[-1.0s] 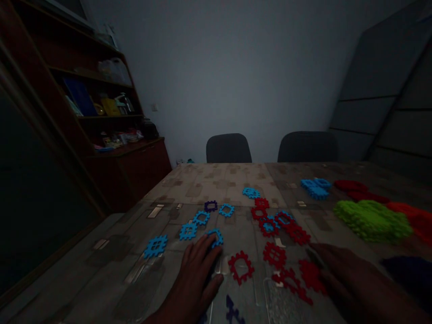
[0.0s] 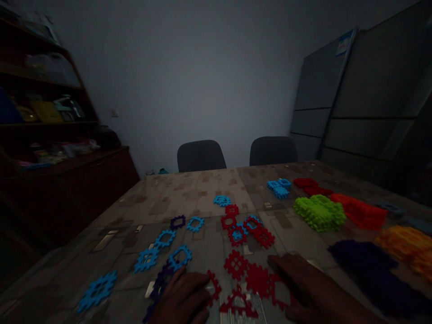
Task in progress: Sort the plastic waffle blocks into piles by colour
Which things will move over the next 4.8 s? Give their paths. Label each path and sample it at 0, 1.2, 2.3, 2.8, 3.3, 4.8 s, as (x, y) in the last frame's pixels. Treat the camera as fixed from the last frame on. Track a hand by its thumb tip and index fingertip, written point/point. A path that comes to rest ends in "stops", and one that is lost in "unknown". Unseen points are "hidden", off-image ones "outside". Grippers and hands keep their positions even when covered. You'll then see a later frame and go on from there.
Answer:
red waffle block with round hole: (211, 288) (211, 295) (202, 287) stops
red triangular waffle block: (238, 303) (238, 303) (238, 303) (238, 303) (238, 303) (223, 279)
red lattice waffle block: (236, 265) (236, 265) (229, 261) hidden hidden outside
red waffle block with arched opening: (281, 292) (281, 322) stops
red lattice waffle block: (263, 236) (263, 236) (263, 236) (263, 236) (263, 236) (254, 250)
left hand: (200, 305)/(207, 297) (198, 298)/(210, 288) (218, 276)/(235, 247) outside unknown
right hand: (293, 311)/(267, 263) (290, 289)/(267, 267) (291, 281)/(270, 265) (291, 278)/(270, 263) (282, 264)/(273, 238) (259, 257)/(246, 221)

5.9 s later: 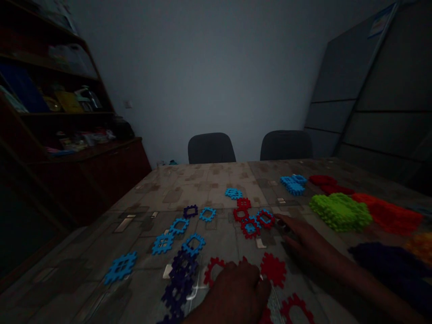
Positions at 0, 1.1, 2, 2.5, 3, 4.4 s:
red open-frame waffle block: (265, 218) (264, 222) (299, 299) (306, 294) (313, 296) hidden
left hand: (259, 303)/(260, 301) (257, 307)/(257, 300) (257, 322)/(258, 301) (253, 313)/(256, 303) outside/(259, 292) (223, 296)/(244, 270)
right hand: (285, 238)/(270, 214) (277, 229)/(254, 208) outside/(276, 261) (310, 319)/(286, 253) (332, 312)/(295, 265) outside/(270, 266)

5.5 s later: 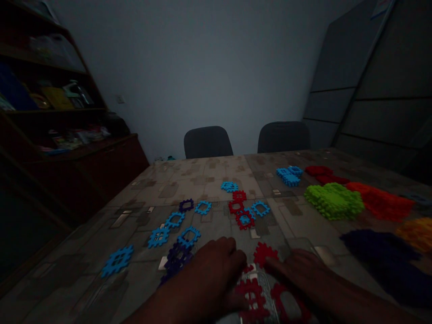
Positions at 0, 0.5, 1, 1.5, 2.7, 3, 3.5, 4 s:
red triangular waffle block: (246, 268) (228, 255) (219, 255) hidden (213, 257) stops
left hand: (244, 307)/(240, 280) (219, 258)/(224, 259) (219, 256)/(222, 251) (223, 254)/(224, 249) (247, 293)/(246, 280) (244, 294)/(244, 285) (246, 291)/(247, 282) (243, 290)/(243, 279)

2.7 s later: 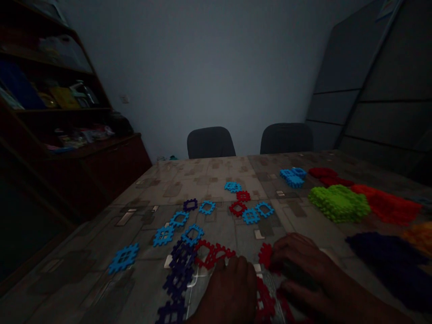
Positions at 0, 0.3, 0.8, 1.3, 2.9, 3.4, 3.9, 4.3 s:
red waffle block with round hole: hidden hidden hidden hidden (228, 232) (227, 231) (259, 264) (278, 291)
red lattice waffle block: (243, 196) (243, 196) (243, 196) (243, 197) (253, 293) (259, 302) stops
left hand: (252, 293)/(250, 281) (249, 294)/(249, 285) (250, 291)/(251, 282) (248, 290)/(248, 279) (222, 249)/(221, 235) (221, 246)/(220, 230) (255, 288)/(249, 263) outside/(266, 272)
right hand: (281, 282)/(272, 271) (283, 281)/(273, 271) (284, 259)/(275, 250) (249, 211)/(242, 198) (271, 311)/(240, 259) (259, 314)/(232, 260) (290, 274)/(277, 224) (291, 310)/(268, 242)

